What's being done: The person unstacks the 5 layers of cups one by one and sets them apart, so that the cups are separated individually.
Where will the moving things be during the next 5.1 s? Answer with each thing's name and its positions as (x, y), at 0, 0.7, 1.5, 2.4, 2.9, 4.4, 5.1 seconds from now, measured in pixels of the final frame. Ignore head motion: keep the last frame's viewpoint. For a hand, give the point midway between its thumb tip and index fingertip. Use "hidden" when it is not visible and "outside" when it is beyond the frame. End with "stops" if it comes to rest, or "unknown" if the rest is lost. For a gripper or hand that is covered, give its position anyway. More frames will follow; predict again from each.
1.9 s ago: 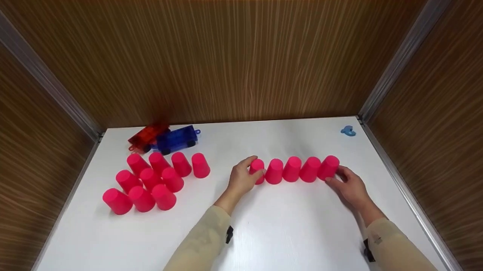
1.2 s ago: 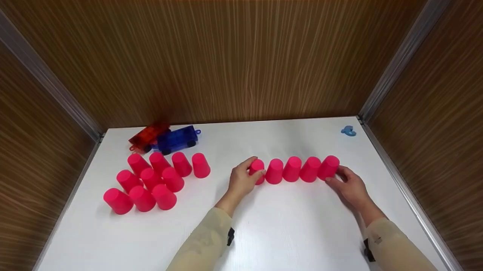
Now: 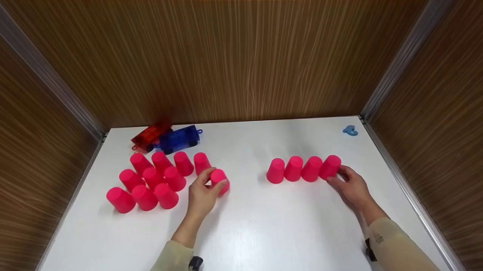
pink plastic cup: (220, 181) (201, 183) (196, 182) stops
left hand: (225, 172) (206, 175) (199, 173) (199, 172) (198, 171) (278, 155) (283, 164)

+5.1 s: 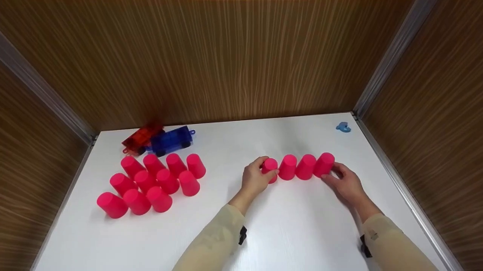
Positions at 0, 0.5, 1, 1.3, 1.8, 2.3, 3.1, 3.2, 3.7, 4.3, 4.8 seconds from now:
pink plastic cup: (270, 170) (256, 172) (234, 178) (219, 186) (198, 200) (184, 204) (182, 202) stops
left hand: (277, 163) (263, 165) (239, 170) (224, 178) (201, 190) (187, 194) (185, 193) (185, 193) (185, 192) (184, 191) (195, 167)

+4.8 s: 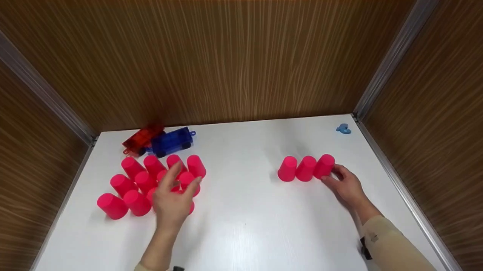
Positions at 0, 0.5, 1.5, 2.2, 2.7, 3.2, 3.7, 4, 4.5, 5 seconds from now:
pink plastic cup: (288, 169) (288, 169) (279, 170) (226, 164) (219, 164) stops
left hand: (195, 168) (274, 150) (286, 162) (232, 154) (223, 155) (222, 155) (221, 154) (226, 148) (289, 151) (315, 158)

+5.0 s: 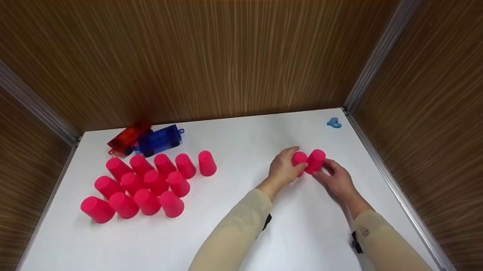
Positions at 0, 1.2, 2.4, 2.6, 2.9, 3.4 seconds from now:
pink plastic cup: (300, 162) (237, 176) (207, 195) stops
pink plastic cup: (315, 160) (315, 160) (314, 161) (311, 161) (286, 160) (243, 163)
left hand: (306, 154) (242, 167) (212, 186) stops
right hand: (321, 164) (321, 164) (320, 158) (315, 156) (291, 153) (247, 158)

